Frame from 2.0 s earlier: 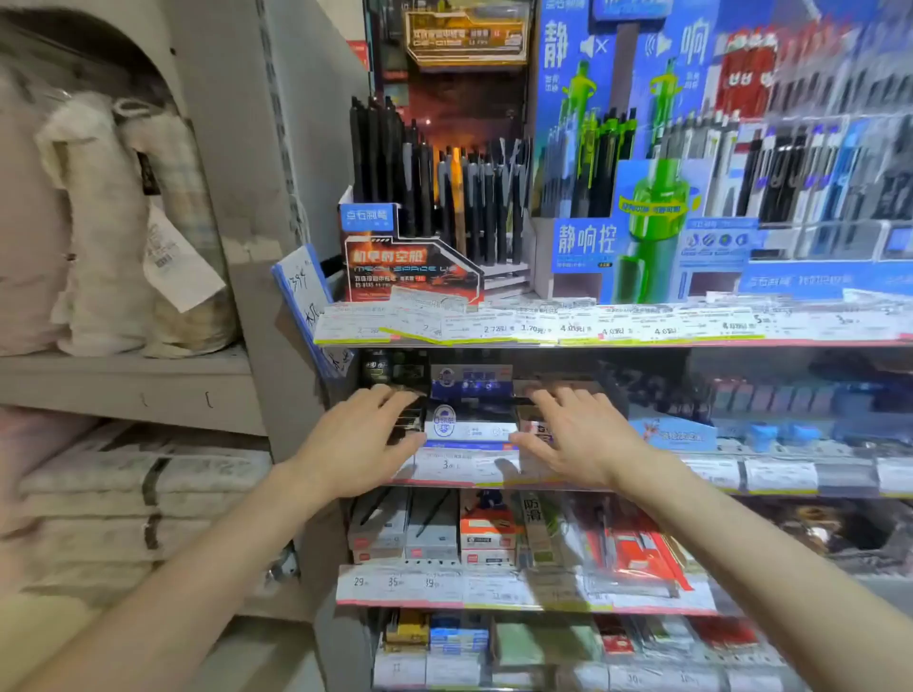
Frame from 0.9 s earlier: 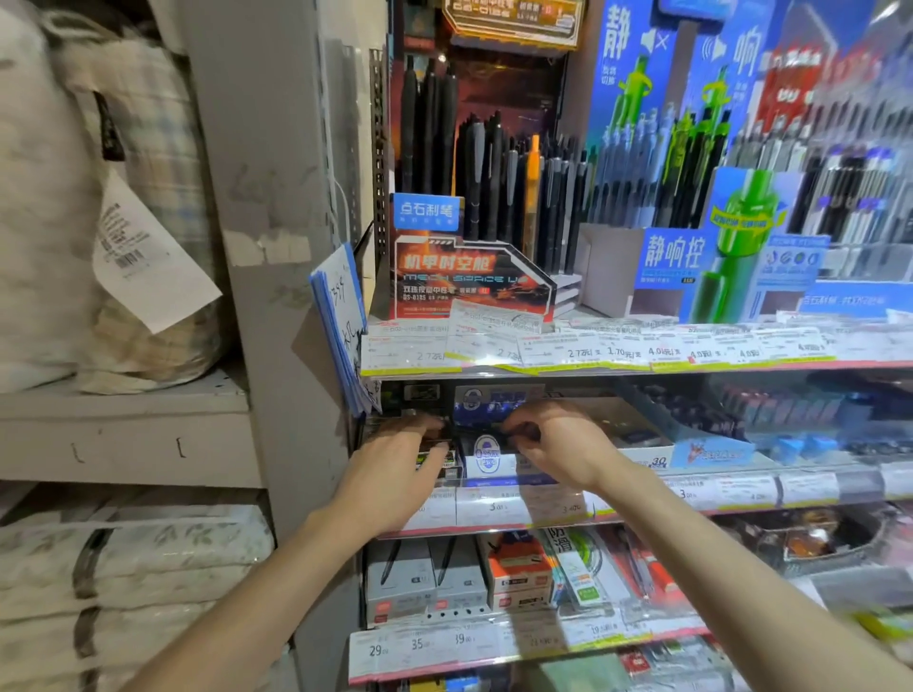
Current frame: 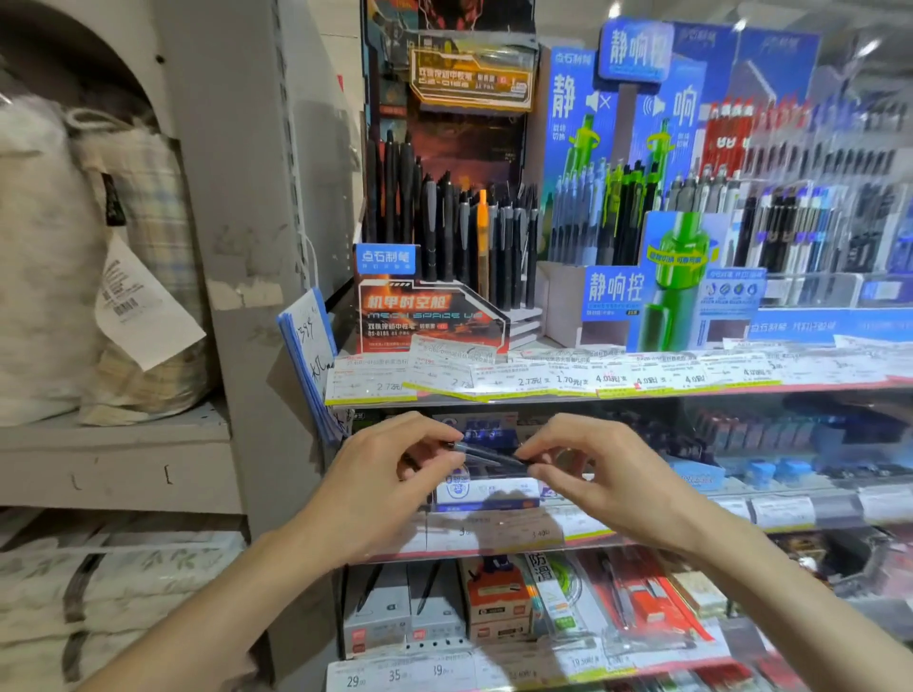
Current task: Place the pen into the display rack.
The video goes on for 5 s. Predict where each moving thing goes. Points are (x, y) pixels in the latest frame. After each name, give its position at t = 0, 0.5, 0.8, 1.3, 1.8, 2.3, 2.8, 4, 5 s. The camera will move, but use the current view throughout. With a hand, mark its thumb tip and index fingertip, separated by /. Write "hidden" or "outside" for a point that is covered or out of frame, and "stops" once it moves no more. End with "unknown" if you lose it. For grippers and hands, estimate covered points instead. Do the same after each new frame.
black pen: (488, 455) (543, 321) (546, 268) (514, 239) (508, 244) (499, 245) (502, 248) hidden hidden
black pen with white label: hidden (518, 447) (518, 447) (518, 447) (518, 447) (518, 447) (518, 447) (518, 447) (498, 460)
left hand: (457, 455)/(465, 442) (490, 274)/(503, 255) (465, 281)/(476, 250) (465, 298)/(475, 279) (461, 300)/(474, 279) (465, 296)/(475, 278) (460, 367)/(459, 327) (447, 470)/(440, 440) (460, 459)/(465, 440)
right hand: (532, 467)/(520, 460) (537, 321)/(525, 307) (544, 257)/(540, 247) (516, 229)/(517, 215) (502, 252)/(503, 242) (497, 255)/(502, 258) (516, 361)/(538, 314) (548, 461)/(565, 451) (544, 464)/(537, 457)

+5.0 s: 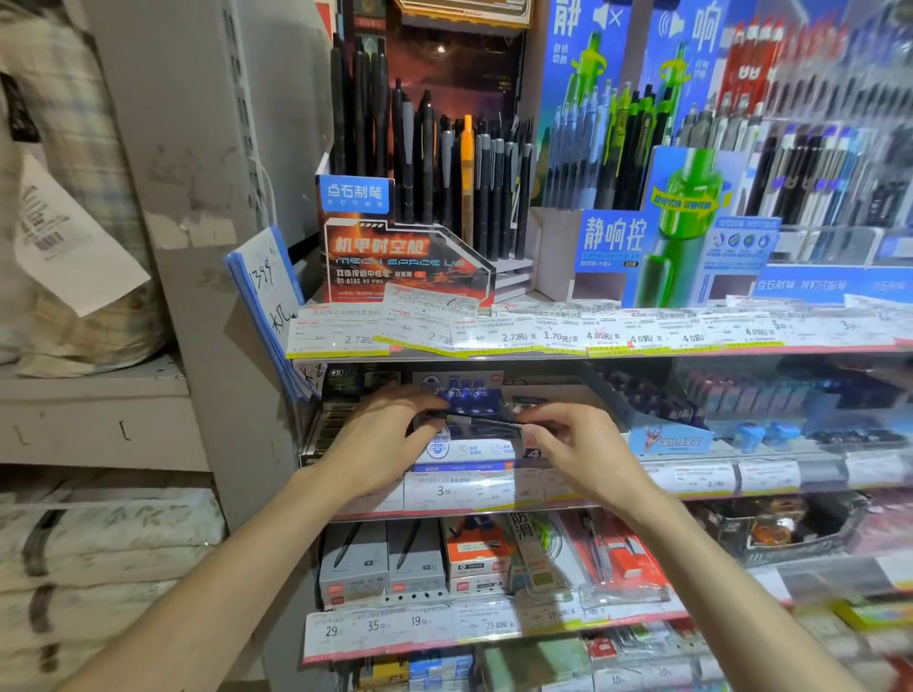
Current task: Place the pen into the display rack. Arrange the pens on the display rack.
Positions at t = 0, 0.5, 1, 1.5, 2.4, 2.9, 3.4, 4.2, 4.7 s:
black pen with white label: (479, 421) (482, 432) (498, 374) (498, 258) (505, 183) (488, 200) (486, 199) (486, 191) (486, 191)
left hand: (440, 420)/(446, 400) (437, 427)/(442, 418) (446, 364)/(451, 358) (466, 222)/(474, 199) (438, 253)/(464, 217) (433, 255)/(464, 217) (439, 249)/(463, 218) (423, 529)/(426, 478) (406, 650)/(406, 595)
right hand: (528, 426)/(521, 419) (524, 438)/(512, 429) (514, 378)/(503, 369) (510, 268)/(505, 261) (510, 168)/(509, 165) (487, 199)/(490, 199) (486, 213)/(491, 201) (505, 503)/(531, 446) (519, 667)/(550, 614)

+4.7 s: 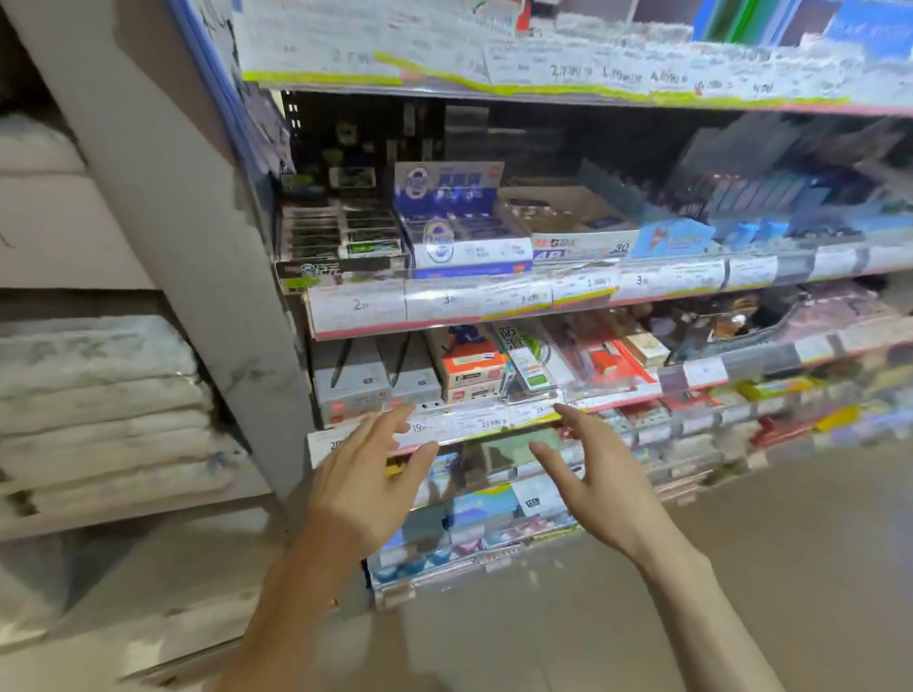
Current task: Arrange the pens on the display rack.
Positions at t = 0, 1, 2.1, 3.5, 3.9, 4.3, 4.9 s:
small blue eraser: hidden (568, 190) (496, 212) hidden hidden hidden hidden
small blue eraser: hidden hidden hidden (548, 198) (545, 203) (568, 202) (492, 220)
left hand: (433, 443)/(419, 400) (503, 250)/(479, 218) (438, 248)/(416, 224) (476, 237)/(457, 231) (477, 235)/(459, 227) (477, 234)/(458, 226) (472, 237)/(442, 226)
right hand: (538, 443)/(556, 402) (625, 224)/(616, 211) (505, 210)/(499, 202) (579, 221)/(568, 224) (554, 229)/(542, 227) (555, 209)/(551, 208) (485, 215)/(477, 221)

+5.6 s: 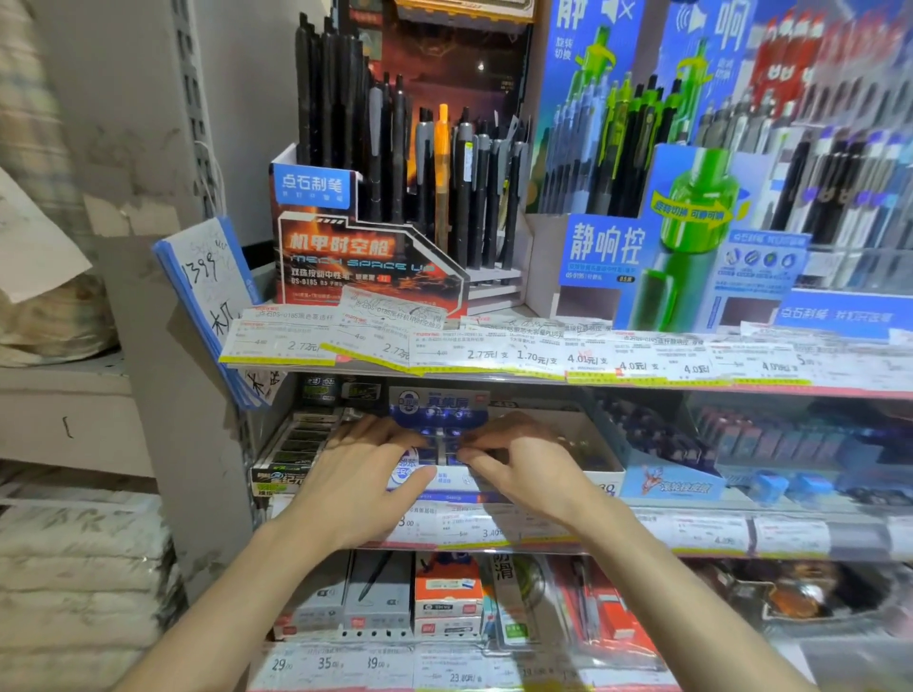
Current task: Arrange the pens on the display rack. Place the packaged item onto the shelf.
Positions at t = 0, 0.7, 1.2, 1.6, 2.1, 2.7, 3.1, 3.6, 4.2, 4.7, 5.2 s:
small blue eraser: hidden (527, 428) (524, 428) (468, 431) (465, 445) (465, 443) (466, 442) (467, 447) hidden hidden hidden
left hand: (431, 466)/(426, 442) (456, 462)/(447, 443) (454, 462)/(443, 440) (445, 465)/(427, 437) (444, 467)/(429, 434) (446, 465)/(445, 434) (448, 464)/(447, 434) (438, 468)/(435, 429) (420, 634)/(415, 574) outside/(466, 658) (551, 679)/(533, 648)
right hand: (462, 452)/(462, 460) (531, 438)/(519, 430) (538, 431)/(526, 429) (482, 426)/(470, 424) (480, 437)/(465, 442) (474, 446)/(466, 446) (477, 449)/(471, 444) (488, 450)/(489, 440) (531, 639)/(547, 579) outside/(632, 684) outside/(700, 665)

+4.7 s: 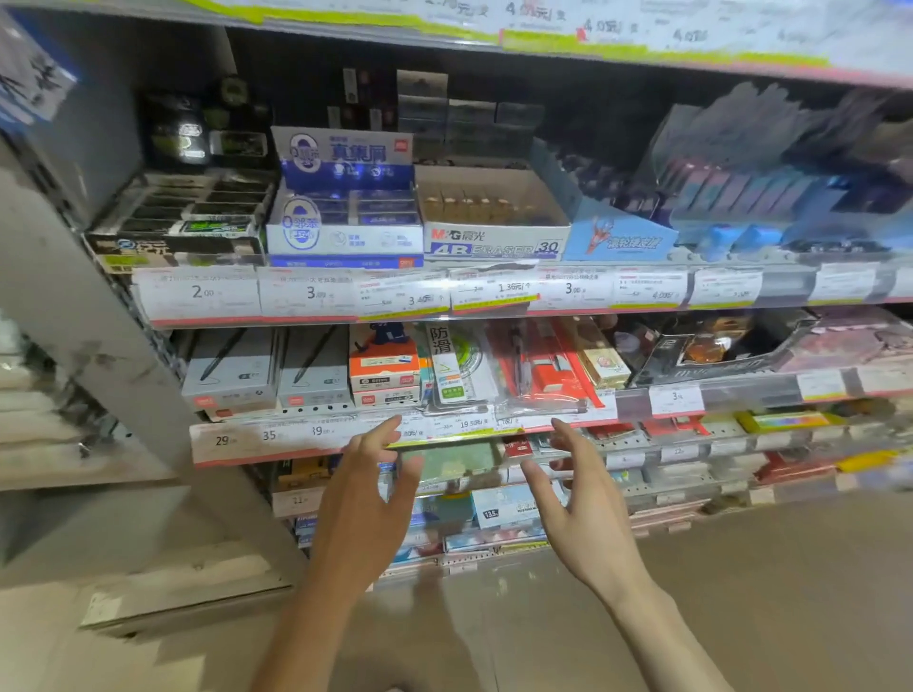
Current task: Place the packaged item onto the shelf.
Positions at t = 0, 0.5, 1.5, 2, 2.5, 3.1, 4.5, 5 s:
green and white ruler set pack: (459, 364) (459, 364) (458, 365) (526, 383) (663, 454) (632, 486) (547, 444) (548, 445)
left hand: (414, 458)/(401, 415) (481, 422)/(465, 401) (439, 394)/(436, 386) (517, 404)/(510, 389) (654, 487)/(655, 470) (660, 515)/(654, 506) (572, 456)/(547, 430) (569, 450)/(552, 435)
right hand: (530, 465)/(555, 420) (617, 436)/(616, 401) (492, 378)/(496, 361) (568, 422)/(569, 379) (703, 505)/(710, 487) (702, 520)/(712, 514) (595, 455)/(592, 449) (581, 451)/(576, 430)

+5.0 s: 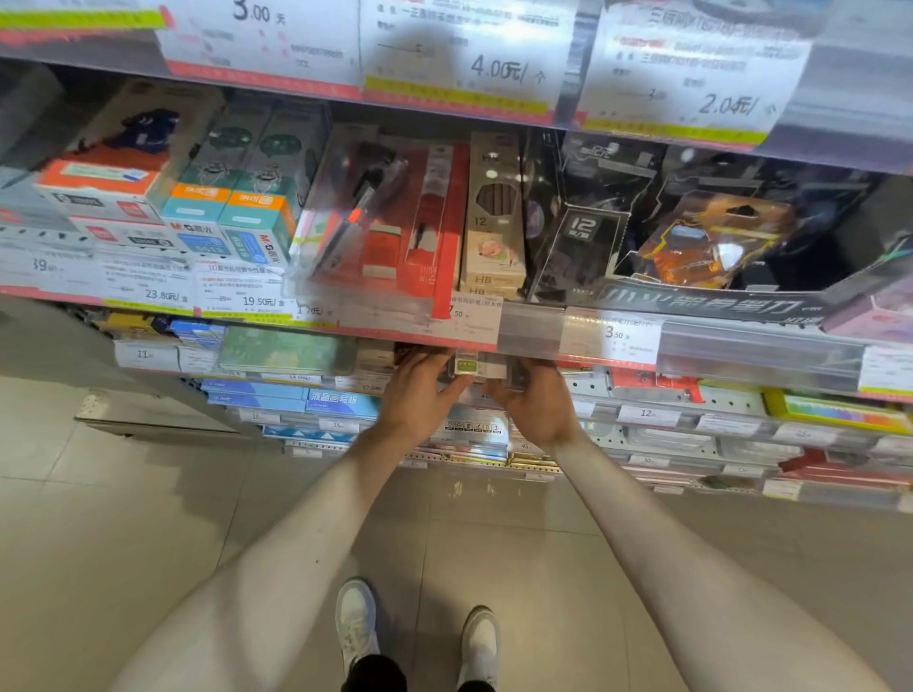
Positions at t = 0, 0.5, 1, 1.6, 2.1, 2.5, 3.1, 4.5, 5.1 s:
red compass set pack: (382, 217) (382, 217) (382, 217) (382, 217) (356, 235) (362, 225) (321, 232) (621, 486) (608, 353)
left hand: (469, 375)/(459, 351) (470, 374)/(457, 341) (450, 400)/(439, 367) (293, 375)/(303, 351) (286, 285)/(289, 275) (294, 232)/(293, 243) (250, 275)/(249, 223) (565, 506)/(574, 475) (581, 356)/(575, 329)
right hand: (481, 380)/(489, 351) (489, 379)/(498, 357) (511, 409)/(538, 378) (478, 432)/(493, 410) (426, 293)/(445, 292) (423, 310)/(438, 280) (390, 319)/(407, 279) (658, 525)/(658, 507) (654, 367)/(652, 346)

